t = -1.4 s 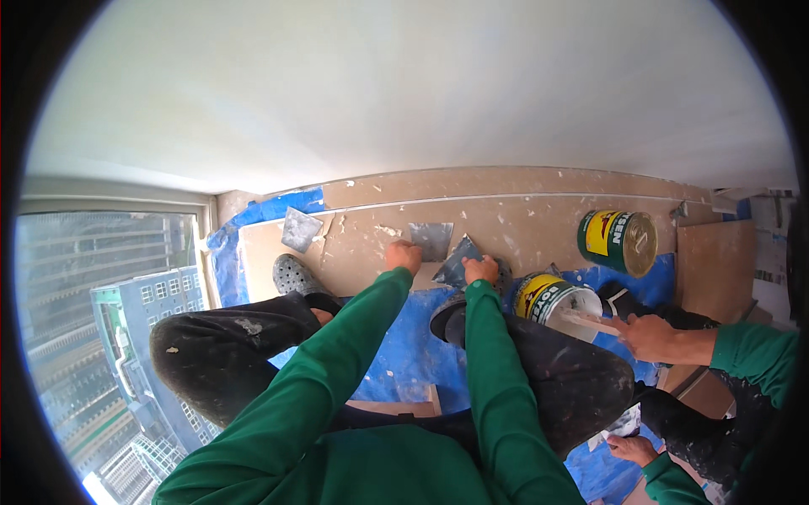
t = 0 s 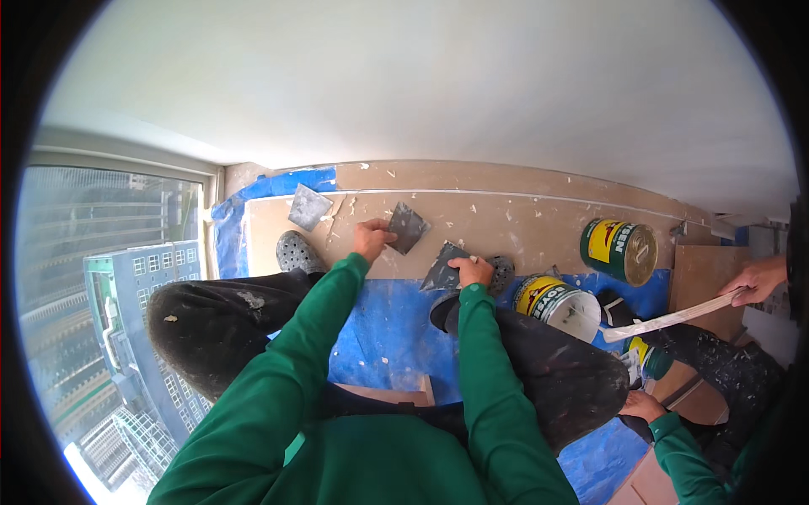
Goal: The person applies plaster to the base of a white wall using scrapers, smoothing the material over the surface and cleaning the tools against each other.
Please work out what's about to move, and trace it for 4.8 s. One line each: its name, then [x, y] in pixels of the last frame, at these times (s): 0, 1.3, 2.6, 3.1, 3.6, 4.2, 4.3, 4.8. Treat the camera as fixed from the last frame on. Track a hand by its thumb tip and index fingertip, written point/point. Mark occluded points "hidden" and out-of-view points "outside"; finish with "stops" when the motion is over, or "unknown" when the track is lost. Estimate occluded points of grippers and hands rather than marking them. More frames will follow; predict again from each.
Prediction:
light gray metal scraper: [406, 227] [375, 258] [378, 245] stops
dark metal scraper: [445, 268] [389, 270] [432, 256] [388, 245] [393, 236] [390, 239] [391, 248] [390, 241]
left hand: [392, 237]/[391, 230] [366, 255]/[348, 253] [366, 248]/[359, 253] [374, 268]/[370, 271] [376, 265]/[378, 271] [372, 265]/[371, 270] [370, 265]/[367, 270] [376, 262]/[374, 270]
right hand: [452, 261]/[464, 257] [389, 258]/[399, 249] [436, 247]/[449, 241] [381, 259]/[388, 256] [388, 254]/[397, 249] [386, 257]/[395, 252] [385, 259]/[395, 253] [388, 252]/[399, 245]

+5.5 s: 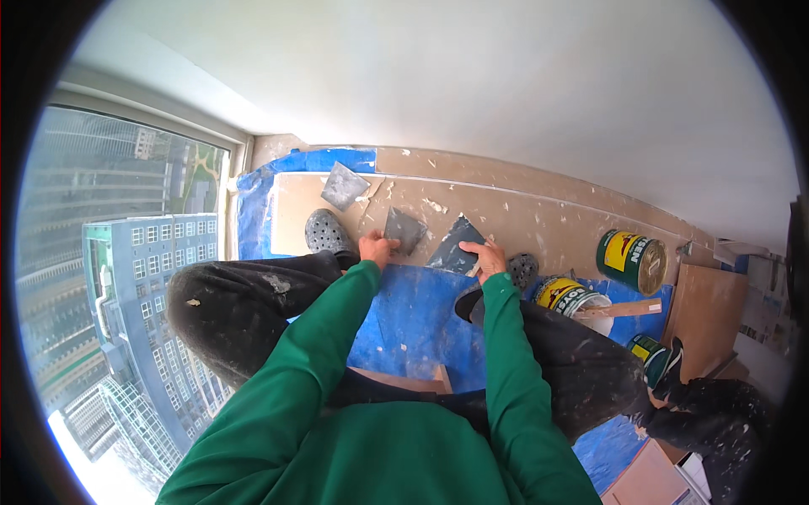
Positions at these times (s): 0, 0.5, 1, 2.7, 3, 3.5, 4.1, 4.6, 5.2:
light gray metal scraper: [403, 231] [402, 234] [400, 230] [399, 237] [400, 240] [398, 238] [401, 229] [422, 220] [449, 244]
dark metal scraper: [456, 247] [432, 260] [417, 231] [419, 234] [417, 260] [406, 255] [429, 236] [434, 235] [416, 245]
left hand: [394, 239]/[391, 239] [395, 236]/[379, 235] [396, 234]/[379, 233] [391, 236]/[373, 231] [390, 236]/[374, 236] [388, 235]/[380, 239] [388, 228]/[386, 229] [424, 253]/[427, 249] [410, 249]/[407, 254]
right hand: [461, 243]/[467, 234] [435, 257]/[448, 250] [421, 231]/[431, 222] [421, 232]/[429, 226] [419, 252]/[428, 244] [407, 247]/[416, 243] [440, 228]/[439, 229] [448, 229]/[450, 228] [451, 254]/[455, 249]

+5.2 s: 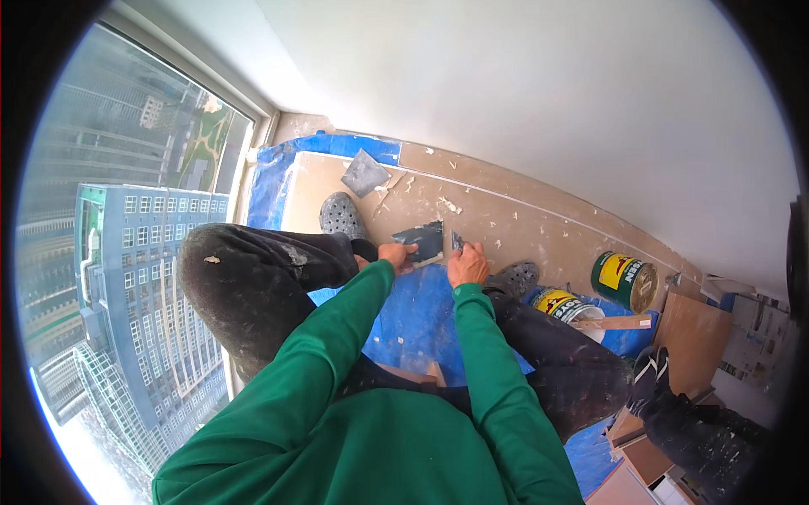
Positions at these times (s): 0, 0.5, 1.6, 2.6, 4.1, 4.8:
light gray metal scraper: [456, 242] [439, 224] [430, 247] hidden [443, 249] [465, 240]
right hand: [458, 252]/[462, 248] [436, 242]/[445, 234] [425, 261]/[430, 254] [417, 246]/[423, 245] [441, 256]/[445, 244] [427, 239]/[433, 235]

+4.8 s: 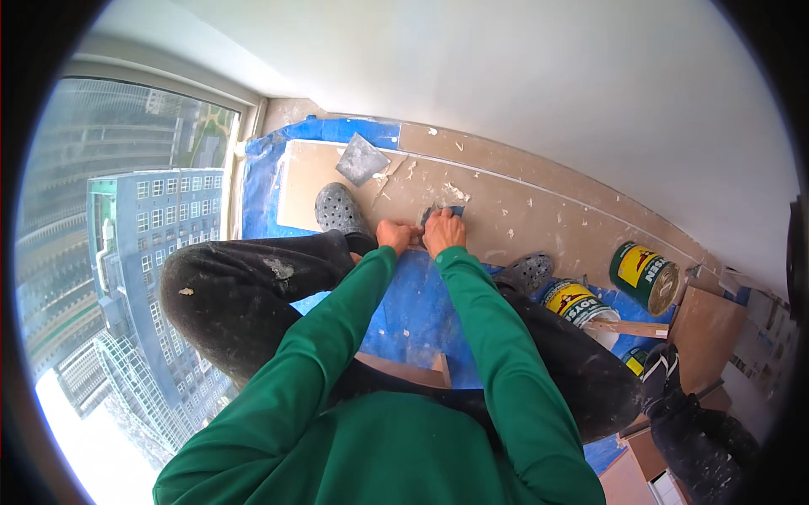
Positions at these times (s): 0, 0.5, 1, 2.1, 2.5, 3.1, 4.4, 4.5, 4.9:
light gray metal scraper: [473, 230] [489, 223] [483, 242] [442, 225] [440, 250] [427, 224] [711, 308] stops
dark metal scraper: [437, 218] [439, 223] [416, 220] [420, 215] [427, 216] [424, 209] [444, 200] [434, 166] [469, 195]
left hand: [414, 228]/[412, 229] [422, 217]/[419, 211] [402, 221]/[402, 209] [408, 219]/[398, 220] [409, 217]/[400, 218] [411, 217]/[402, 217] [427, 204]/[429, 197] [430, 176]/[432, 171] [449, 190]/[458, 185]
right hand: [432, 228]/[438, 223] [483, 226]/[489, 224] [484, 240]/[497, 238] [444, 224]/[450, 219] [442, 243]/[449, 239] [430, 219]/[440, 210] [723, 306]/[723, 293] [724, 309]/[724, 297] [721, 312]/[722, 301]

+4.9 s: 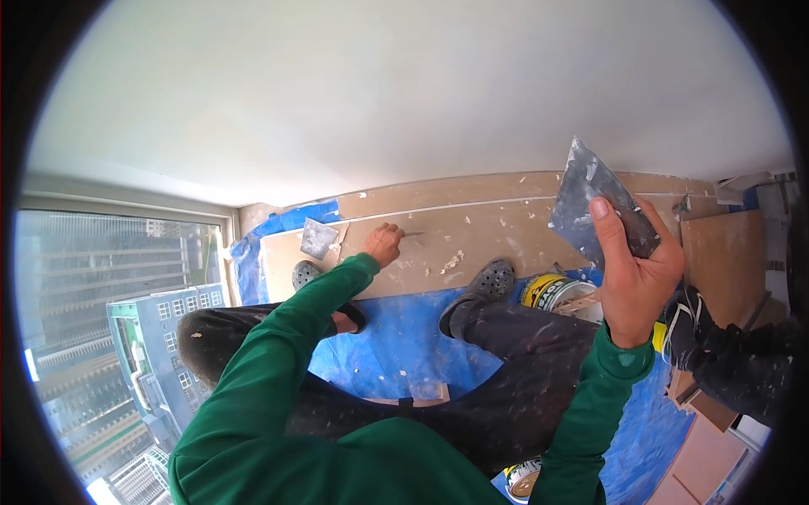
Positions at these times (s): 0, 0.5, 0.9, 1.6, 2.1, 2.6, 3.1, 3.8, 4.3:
light gray metal scraper: [597, 207] [592, 209] [584, 206] [584, 206] [582, 210] [566, 156] [593, 175] [573, 161] [580, 167]
dark metal scraper: [411, 235] [445, 219] [471, 222] [407, 251] [409, 274] [442, 249] [395, 237] [367, 256] [373, 264]
left hand: [392, 238]/[398, 231] [428, 229]/[432, 223] [451, 230]/[457, 225] [393, 268]/[395, 260] [394, 281]/[403, 277] [440, 247]/[434, 243] [386, 234]/[384, 232] [357, 297]/[354, 271] [348, 322]/[365, 289]
right hand: [603, 203]/[608, 192] [598, 207]/[601, 194] [591, 202]/[594, 190] [590, 196]/[591, 189] [594, 205]/[596, 199] [570, 187]/[568, 186] [586, 206]/[585, 211] [574, 197]/[570, 203] [580, 200]/[576, 204]

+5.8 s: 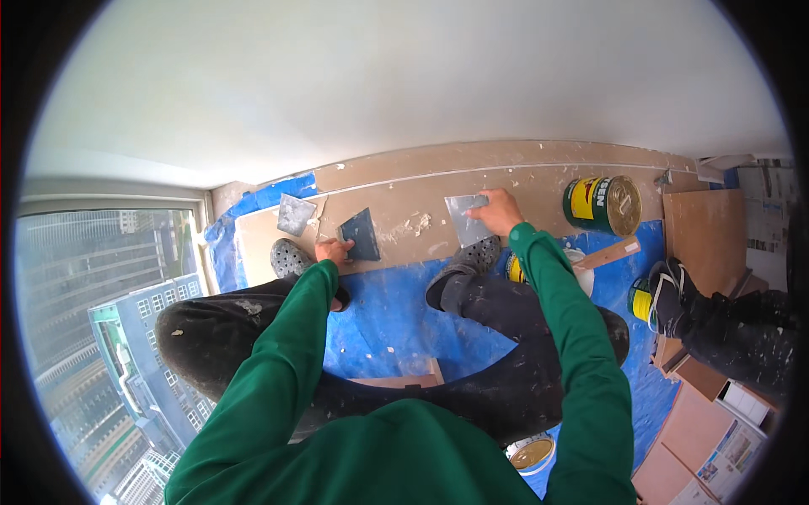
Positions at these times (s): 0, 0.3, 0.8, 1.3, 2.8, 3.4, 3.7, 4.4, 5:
light gray metal scraper: [469, 218] [473, 215] [452, 221] [423, 220] [572, 156] [572, 156] [573, 157] [581, 168] [580, 177]
dark metal scraper: [359, 236] [364, 236] [371, 234] [379, 236] [414, 175] [408, 176] [409, 178] [407, 180] [410, 189]
left hand: [352, 243]/[346, 247] [358, 240]/[353, 244] [364, 238]/[354, 247] [369, 244]/[363, 252] [404, 178]/[410, 180] [399, 179]/[405, 181] [401, 181]/[406, 183] [399, 183]/[403, 185] [398, 190]/[401, 191]
right hand: [471, 214]/[481, 197] [471, 211]/[480, 202] [448, 217]/[457, 207] [417, 227]/[423, 224] [572, 183]/[573, 176] [573, 186]/[574, 177] [574, 187]/[574, 178] [581, 196]/[583, 184] [588, 194]/[586, 183]

